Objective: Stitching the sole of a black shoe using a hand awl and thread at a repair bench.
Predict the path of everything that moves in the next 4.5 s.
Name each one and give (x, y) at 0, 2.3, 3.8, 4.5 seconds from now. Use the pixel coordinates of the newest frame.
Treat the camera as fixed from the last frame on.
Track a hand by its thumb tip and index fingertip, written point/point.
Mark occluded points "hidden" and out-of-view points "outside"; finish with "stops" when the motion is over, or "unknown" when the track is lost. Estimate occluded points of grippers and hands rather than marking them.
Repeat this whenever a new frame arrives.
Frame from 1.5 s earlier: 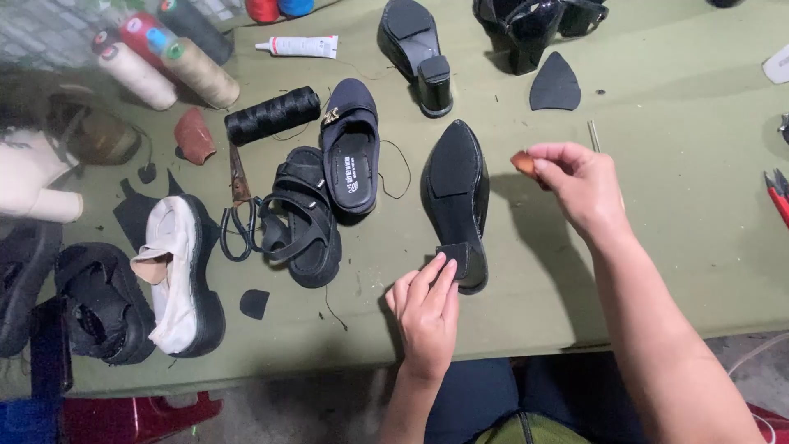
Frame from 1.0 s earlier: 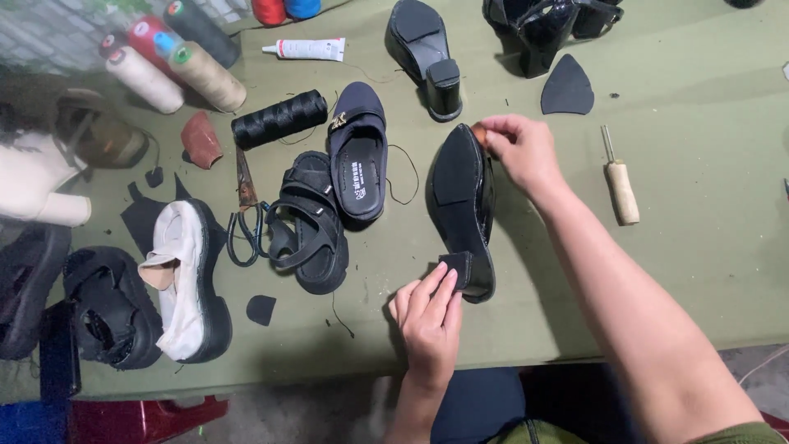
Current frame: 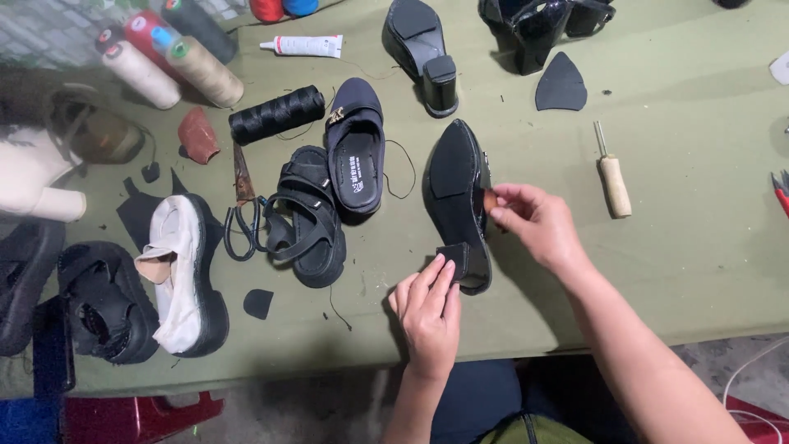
stained orange-brown sponge: (491, 200) (784, 96) (489, 176) (477, 156)
right hand: (494, 214)/(494, 191) (779, 94)/(755, 91) (510, 177)/(495, 155) (494, 164)/(477, 153)

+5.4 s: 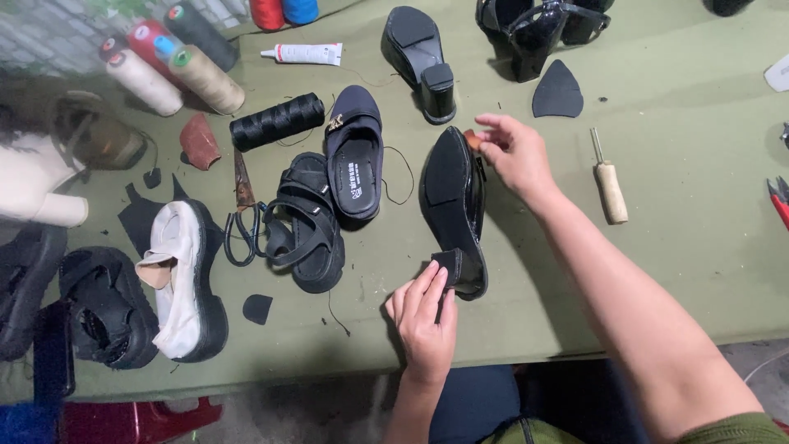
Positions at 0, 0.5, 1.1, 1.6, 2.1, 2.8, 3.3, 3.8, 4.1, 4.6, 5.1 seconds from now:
black pointed block-heel shoe: (454, 211) (465, 208) (475, 209) (474, 211) (473, 220) (474, 216) (471, 207) stops
stained orange-brown sponge: (473, 141) (501, 141) (516, 212) (467, 139) hidden hidden (468, 209) (477, 210) (485, 208) (462, 216) (510, 201)
left hand: (446, 286)/(445, 273) (455, 282)/(461, 270) (476, 284)/(483, 273) (482, 277)/(491, 274) (490, 276)/(497, 275) (482, 288)/(491, 275) (481, 278)/(490, 273) stops
right hand: (481, 145)/(477, 122) (516, 150)/(513, 128) (531, 220)/(530, 189) (493, 141)/(472, 116) (468, 145)/(447, 142) (462, 216)/(423, 205) (482, 214)/(465, 214) (487, 211)/(478, 210) (499, 214)/(488, 213) (474, 223)/(462, 218) (524, 199)/(510, 194)

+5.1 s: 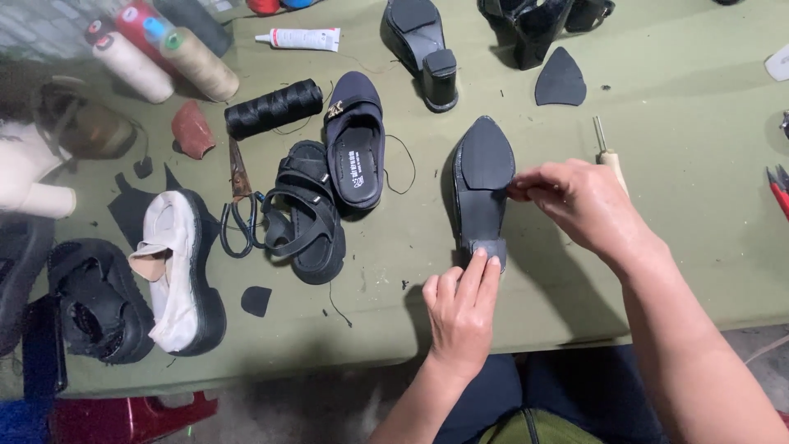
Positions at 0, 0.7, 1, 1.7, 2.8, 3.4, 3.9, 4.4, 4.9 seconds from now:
stained orange-brown sponge: (515, 191) (473, 170) (476, 135) (522, 169) outside (762, 120) (694, 109) (495, 241) (501, 248)
left hand: (485, 271)/(494, 262) (481, 270)/(491, 260) (481, 271)/(490, 261) (472, 277)/(487, 263) (467, 274)/(488, 259) (470, 269)/(491, 256) (462, 268)/(488, 256) (456, 264)/(462, 235) (453, 266)/(449, 228)
right hand: (530, 189)/(515, 183) (487, 171)/(469, 168) (489, 136)/(475, 124) (534, 173)/(531, 157) outside unknown

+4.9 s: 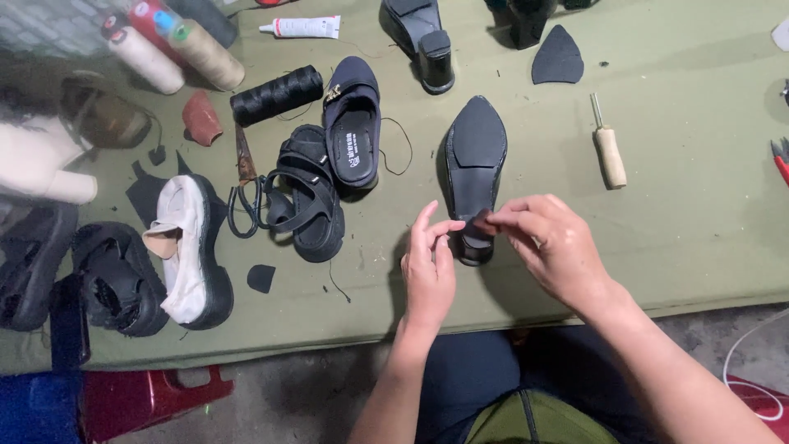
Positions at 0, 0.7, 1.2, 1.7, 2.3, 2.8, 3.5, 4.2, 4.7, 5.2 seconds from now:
stained orange-brown sponge: (485, 222) (489, 212) (463, 217) (495, 221) (517, 216) (517, 218) (494, 218) (483, 224) (482, 208) (499, 230)
left hand: (438, 241)/(434, 203) (420, 250)/(407, 218) (423, 256)/(412, 222) (442, 248)/(438, 218) (476, 246)/(478, 229) (485, 249)/(479, 228) (467, 246)/(460, 227) stops
right hand: (504, 226)/(495, 222) (508, 220)/(494, 215) (481, 219)/(471, 217) (517, 227)/(504, 218) (532, 226)/(526, 211) (533, 226)/(525, 213) (514, 226)/(505, 212) (500, 233)/(488, 223) (500, 219)/(490, 210) (513, 239)/(502, 232)

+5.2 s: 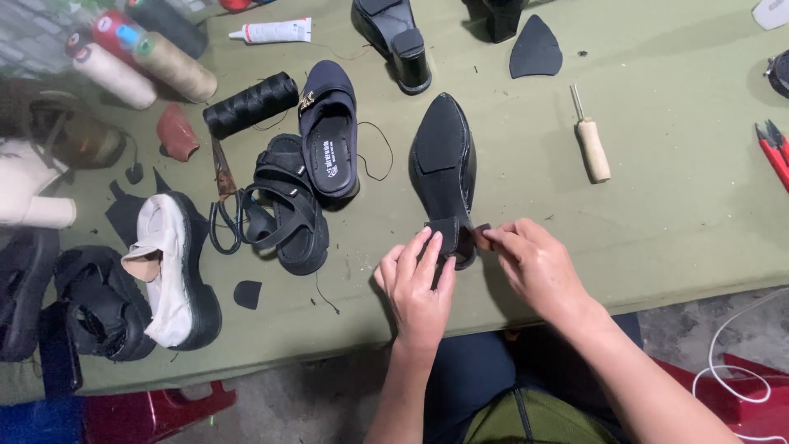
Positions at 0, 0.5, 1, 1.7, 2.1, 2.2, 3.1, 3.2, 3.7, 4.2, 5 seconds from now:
stained orange-brown sponge: (482, 236) (493, 233) (494, 237) (493, 220) (493, 225) (494, 225) (439, 189) (468, 198) (470, 128) (472, 108) (694, 107)
left hand: (449, 254)/(439, 236) (453, 255)/(443, 238) (453, 255)/(443, 237) (448, 256)/(442, 238) (448, 254)/(441, 236) (447, 255)/(440, 237) (447, 256)/(440, 238) (443, 255)/(439, 240) (443, 255)/(438, 239) (447, 253)/(443, 237) (454, 251)/(455, 235)
right hand: (497, 244)/(486, 237) (515, 241)/(503, 234) (515, 244)/(504, 237) (512, 226)/(503, 217) (512, 234)/(505, 225) (513, 235)/(505, 226) (461, 182)/(451, 187) (490, 192)/(474, 193) (490, 140)/(482, 127) (494, 117)/(480, 110) (711, 105)/(710, 95)

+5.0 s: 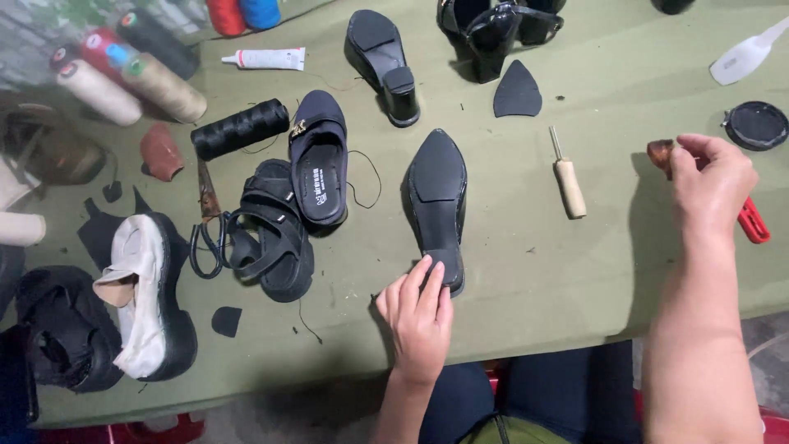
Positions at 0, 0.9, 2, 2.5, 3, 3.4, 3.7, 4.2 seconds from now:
stained orange-brown sponge: (661, 153) (643, 180) stops
wooden-handled awl: (568, 183) (453, 143) (410, 164) (426, 117) (459, 90) (458, 125) (469, 140) (484, 162)
right hand: (675, 152)/(674, 142) (447, 163)/(456, 133) (410, 177)/(418, 156) (428, 125)/(433, 103) (458, 100)/(464, 82) (464, 127)/(471, 112) (468, 149)/(476, 136) (480, 166)/(493, 146)

